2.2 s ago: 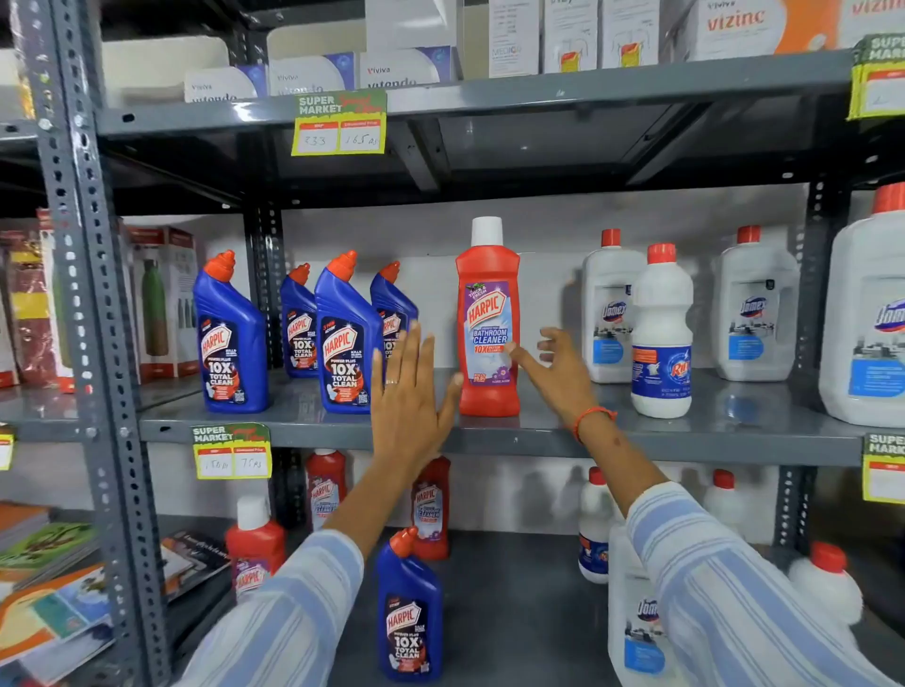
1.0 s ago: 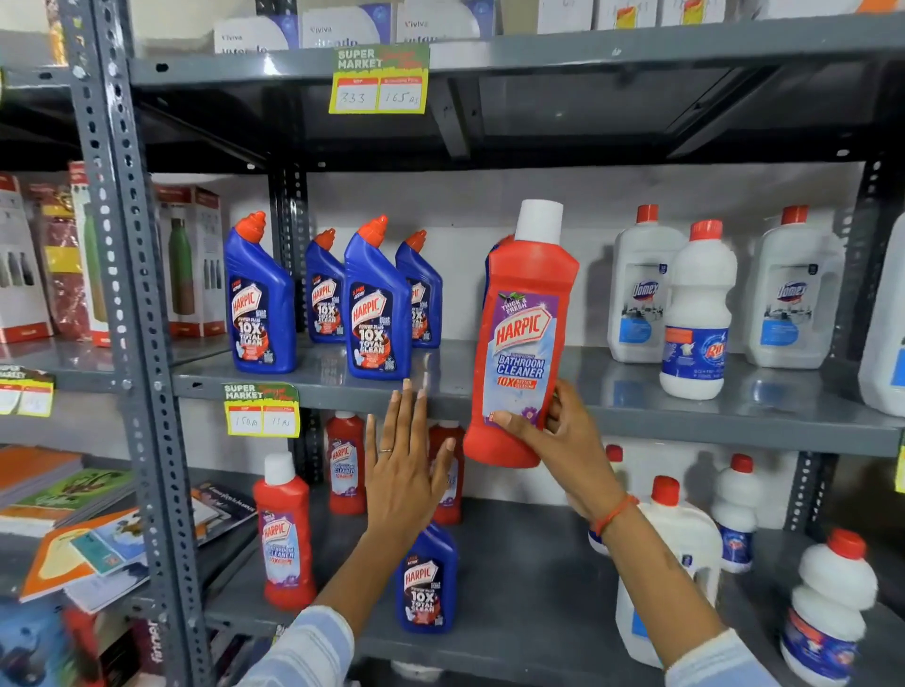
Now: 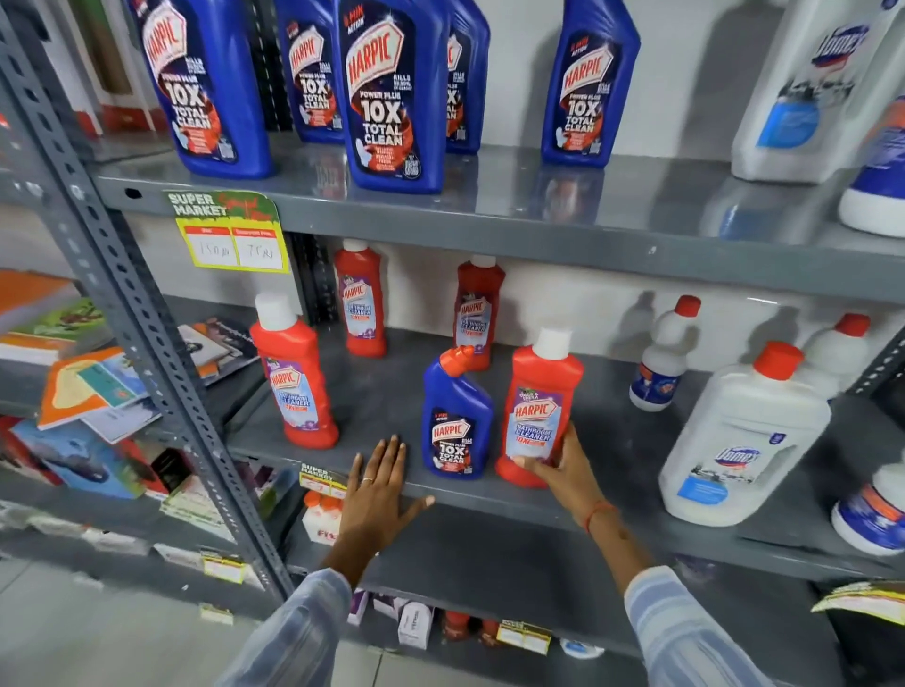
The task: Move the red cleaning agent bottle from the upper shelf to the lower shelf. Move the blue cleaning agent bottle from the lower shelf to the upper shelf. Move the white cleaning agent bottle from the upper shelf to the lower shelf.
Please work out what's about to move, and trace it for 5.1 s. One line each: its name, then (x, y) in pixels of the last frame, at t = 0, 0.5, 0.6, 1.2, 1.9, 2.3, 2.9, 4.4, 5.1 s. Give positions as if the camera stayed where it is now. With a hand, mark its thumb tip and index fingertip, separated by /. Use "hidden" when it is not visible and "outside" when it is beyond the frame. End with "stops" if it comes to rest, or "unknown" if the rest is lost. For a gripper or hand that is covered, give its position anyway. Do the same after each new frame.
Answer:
blue Harpic bottle with orange cap: (455, 418) (455, 418) (455, 418) (470, 423) (699, 31) (638, 62) (615, 68) stops
small white Rin bottle with red cap: (882, 177) (882, 177) (882, 177) (882, 177) (882, 177) (882, 177) (882, 177) outside hidden
left hand: (432, 491)/(399, 445) (432, 493)/(400, 441) (433, 490)/(400, 440) (418, 469)/(411, 415) (543, 255)/(507, 178) (548, 257)/(511, 187) (550, 254)/(512, 189) (893, 228)/(802, 179) outside/(836, 172)
right hand: (514, 466)/(539, 422) (441, 433)/(478, 387) (435, 430)/(475, 380) (465, 439)/(490, 386) (723, 22)/outside (645, 34)/outside (597, 155)/(617, 105) (896, 166)/outside outside

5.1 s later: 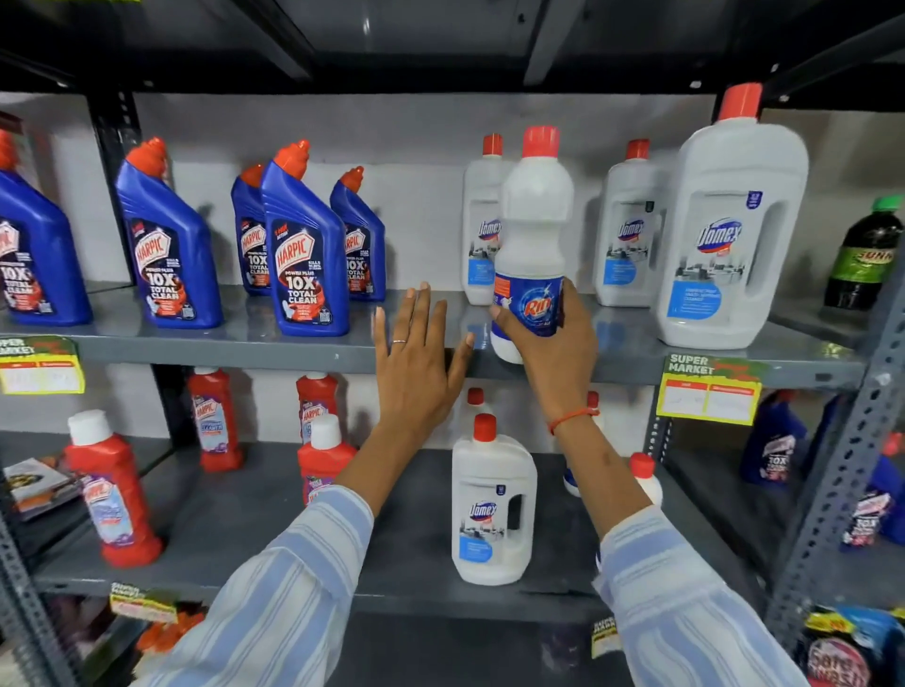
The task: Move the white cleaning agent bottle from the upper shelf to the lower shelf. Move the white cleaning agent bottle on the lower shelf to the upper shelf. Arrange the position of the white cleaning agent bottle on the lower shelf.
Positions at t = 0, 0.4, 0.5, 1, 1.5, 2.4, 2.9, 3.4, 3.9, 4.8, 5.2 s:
small white Rin bottle with red cap: (532, 248) (553, 384) (555, 429) (563, 507) (552, 497) (520, 506) (520, 506) (520, 506) (520, 506) (520, 506) (557, 510)
large white Domex jug with red cap: (492, 503) (492, 503) (492, 503) (492, 503) (492, 503) (499, 494) (525, 390) (514, 216) (499, 224) (497, 248) (497, 248)
left hand: (465, 335)/(436, 303) (457, 454)/(428, 409) (455, 483)/(429, 439) (465, 595)/(437, 547) (465, 596)/(438, 552) (426, 545)/(420, 507) (427, 379)/(413, 335) (432, 357)/(416, 317) (434, 356)/(417, 319) (449, 486)/(424, 439) (431, 606)/(402, 547)
right hand: (495, 310)/(546, 280) (517, 449)/(571, 414) (521, 481)/(572, 448) (537, 545)/(579, 521) (530, 543)/(582, 522) (451, 508)/(506, 480) (455, 420)/(533, 379) (450, 217)/(522, 202) (448, 219)/(515, 201) (516, 455)/(536, 434) (536, 560)/(573, 533)

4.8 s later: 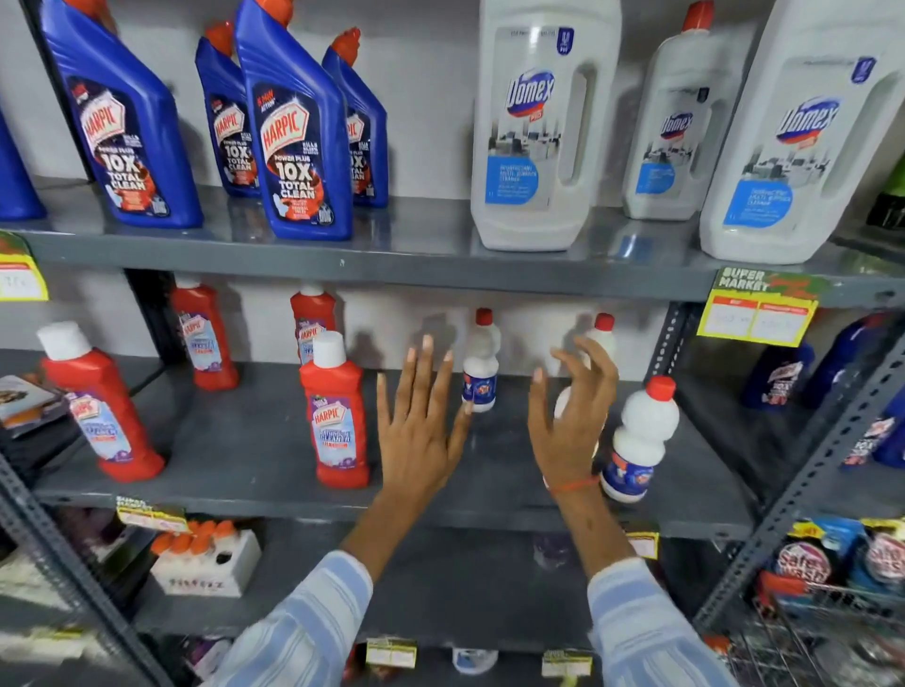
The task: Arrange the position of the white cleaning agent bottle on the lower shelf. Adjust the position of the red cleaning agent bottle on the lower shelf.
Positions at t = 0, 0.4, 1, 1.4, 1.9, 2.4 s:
small white Rin bottle with red cap: (567, 414) (575, 432) (493, 432) stops
left hand: (466, 407)/(440, 358) (440, 518)/(410, 465) (436, 515)/(410, 468) (436, 516)/(410, 468) (376, 461)/(347, 420) (264, 504)/(223, 465)
right hand: (541, 376)/(564, 354) (545, 478)/(582, 453) (469, 483)/(504, 452) (466, 482)/(503, 450) (406, 405)/(432, 383) (299, 472)/(335, 438)

